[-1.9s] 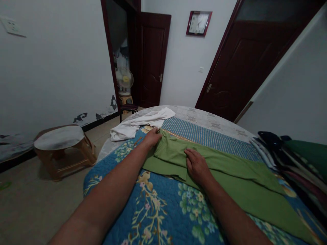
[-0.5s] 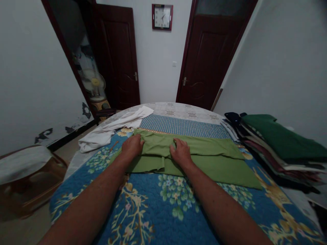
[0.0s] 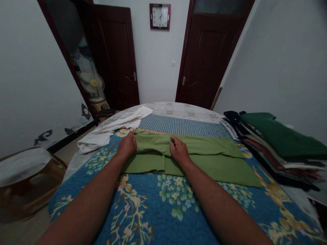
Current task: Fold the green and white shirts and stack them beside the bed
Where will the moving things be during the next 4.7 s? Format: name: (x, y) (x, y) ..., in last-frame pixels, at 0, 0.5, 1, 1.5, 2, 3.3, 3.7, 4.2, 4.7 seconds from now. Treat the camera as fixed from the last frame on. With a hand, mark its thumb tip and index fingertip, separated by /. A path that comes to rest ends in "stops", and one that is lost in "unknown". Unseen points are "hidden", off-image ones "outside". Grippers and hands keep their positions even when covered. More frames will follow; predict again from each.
light green T-shirt: (185, 155) (185, 156) (179, 155) (177, 153) (184, 156) (172, 152) (173, 152) (171, 151) (170, 153)
left hand: (135, 138)/(136, 134) (137, 140)/(138, 132) (141, 141)/(142, 134) (139, 138)/(138, 132) (141, 139)/(139, 133) (152, 143)/(155, 136) (159, 151)/(159, 142) (158, 156)/(160, 147) (152, 153)/(159, 151)
right hand: (171, 143)/(169, 137) (170, 145)/(164, 136) (170, 144)/(166, 139) (170, 144)/(169, 133) (170, 146)/(168, 135) (172, 147)/(170, 144) (176, 151)/(180, 144) (236, 156)/(240, 152) (239, 155)/(236, 150)

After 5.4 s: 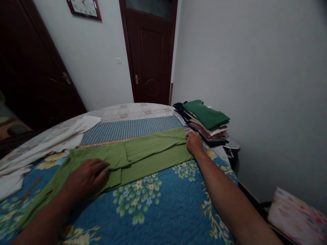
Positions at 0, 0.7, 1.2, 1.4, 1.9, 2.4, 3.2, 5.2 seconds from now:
left hand: (107, 170)/(110, 167) (114, 164)/(112, 154) (108, 152)/(98, 148) (108, 152)/(97, 149) (109, 153)/(97, 149) (109, 153)/(97, 148) (127, 167)/(130, 157) (126, 170)/(130, 158)
right hand: (189, 139)/(186, 137) (175, 143)/(173, 139) (171, 145)/(168, 139) (153, 148)/(151, 141) (141, 147)/(144, 140) (180, 134)/(183, 131) (188, 136)/(190, 138) (186, 134)/(185, 134)

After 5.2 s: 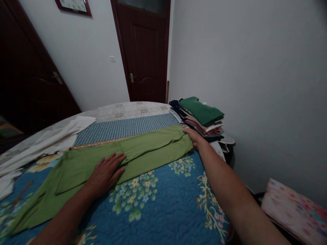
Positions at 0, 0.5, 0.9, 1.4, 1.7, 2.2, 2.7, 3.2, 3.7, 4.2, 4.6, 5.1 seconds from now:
light green T-shirt: (123, 161) (123, 160) (117, 162) (111, 165) (112, 165) (110, 166) (109, 167) (106, 168) (110, 166) (116, 165) (109, 167) (104, 169)
left hand: (122, 169)/(126, 157) (123, 169)/(126, 158) (123, 169)/(127, 158) (124, 170)/(127, 158) (123, 170)/(127, 158) (123, 171)/(127, 158) (125, 169)/(129, 154) (141, 171)/(141, 161) (139, 172)/(140, 164) (140, 173)/(141, 164) (139, 172)/(140, 164) (139, 178)/(146, 170)
right hand: (182, 131)/(181, 131) (183, 135)/(182, 135) (171, 133)/(169, 132) (148, 146)/(146, 145) (146, 147)/(144, 146) (135, 152)/(136, 151) (143, 151)/(140, 144) (140, 154)/(135, 149) (147, 140)/(151, 135) (149, 137)/(153, 134) (153, 151)/(157, 141) (157, 160)/(159, 148)

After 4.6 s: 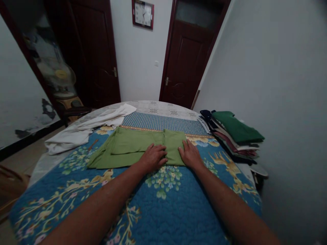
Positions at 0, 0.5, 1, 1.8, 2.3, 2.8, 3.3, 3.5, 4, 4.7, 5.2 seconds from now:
light green T-shirt: (143, 148) (141, 148) (148, 147) (152, 149) (153, 148) (154, 148) (152, 148) (151, 149) (146, 148) (145, 147) (130, 149)
left hand: (166, 160)/(168, 155) (167, 165)/(172, 162) (169, 168)/(170, 165) (169, 169)/(171, 166) (169, 167)/(171, 164) (168, 168)/(172, 164) (169, 167)/(169, 167) (168, 167)/(168, 168) (166, 168)/(168, 168) (141, 144)/(146, 140) (143, 144)/(143, 140)
right hand: (180, 148)/(183, 141) (183, 156)/(185, 148) (184, 142)/(183, 137) (181, 136)/(182, 134) (182, 137)/(182, 136) (183, 137)/(182, 135) (185, 137)/(183, 135) (186, 137)/(185, 135) (186, 144)/(186, 146) (181, 135)/(181, 136) (149, 138)/(149, 142)

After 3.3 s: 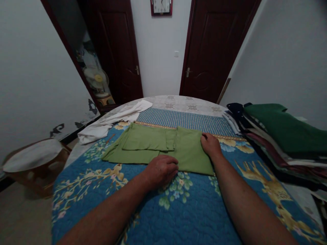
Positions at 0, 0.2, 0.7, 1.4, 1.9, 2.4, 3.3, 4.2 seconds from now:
light green T-shirt: (162, 146) (161, 148) (157, 146) (154, 146) (138, 145) (144, 145) (141, 144) (140, 144)
left hand: (177, 172)/(177, 171) (177, 172)/(177, 172) (174, 172)/(177, 172) (149, 142)/(154, 138) (151, 142)/(152, 137) (147, 145)/(152, 135) (155, 149)/(157, 140) (156, 148)/(155, 136)
right hand: (203, 137)/(201, 134) (204, 137)/(203, 134) (203, 146)/(203, 148) (194, 135)/(195, 137) (156, 137)/(156, 140) (174, 146)/(172, 139) (161, 154)/(160, 142) (163, 129)/(170, 128)

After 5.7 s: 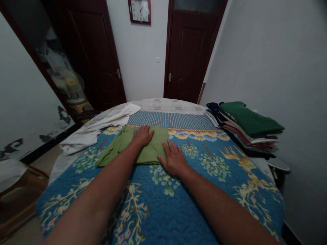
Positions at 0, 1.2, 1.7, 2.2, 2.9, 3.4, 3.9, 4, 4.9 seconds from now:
light green T-shirt: (138, 146) (140, 148) (154, 147) (160, 149) (147, 149) (150, 149) (152, 149) stops
left hand: (153, 131)/(150, 127) (137, 159)/(142, 158) (135, 154)/(139, 152) (133, 148)/(136, 144) (137, 151)/(138, 141) (137, 145)/(142, 138) (146, 156)/(145, 144) (146, 158)/(145, 145) (147, 159)/(145, 145)
right hand: (159, 157)/(163, 143) (164, 141)/(165, 146) (172, 140)/(171, 140) (173, 131)/(176, 133) (154, 147)/(154, 140) (146, 157)/(150, 143) (172, 145)/(165, 142) (176, 143)/(170, 139) (150, 133)/(157, 133)

